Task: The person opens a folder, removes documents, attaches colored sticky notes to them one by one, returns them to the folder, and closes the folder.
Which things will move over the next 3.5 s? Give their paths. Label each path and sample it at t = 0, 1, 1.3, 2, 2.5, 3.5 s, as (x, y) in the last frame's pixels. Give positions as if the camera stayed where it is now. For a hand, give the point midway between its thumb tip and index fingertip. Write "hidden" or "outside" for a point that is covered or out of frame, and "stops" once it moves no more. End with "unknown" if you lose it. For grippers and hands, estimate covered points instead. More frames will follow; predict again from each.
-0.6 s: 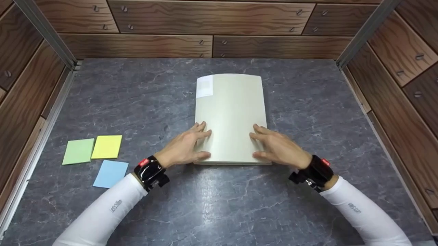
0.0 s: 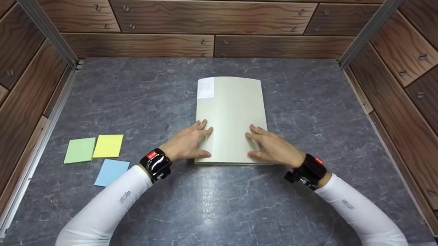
right hand: (252, 147) (225, 125) (222, 122) (216, 117) stops

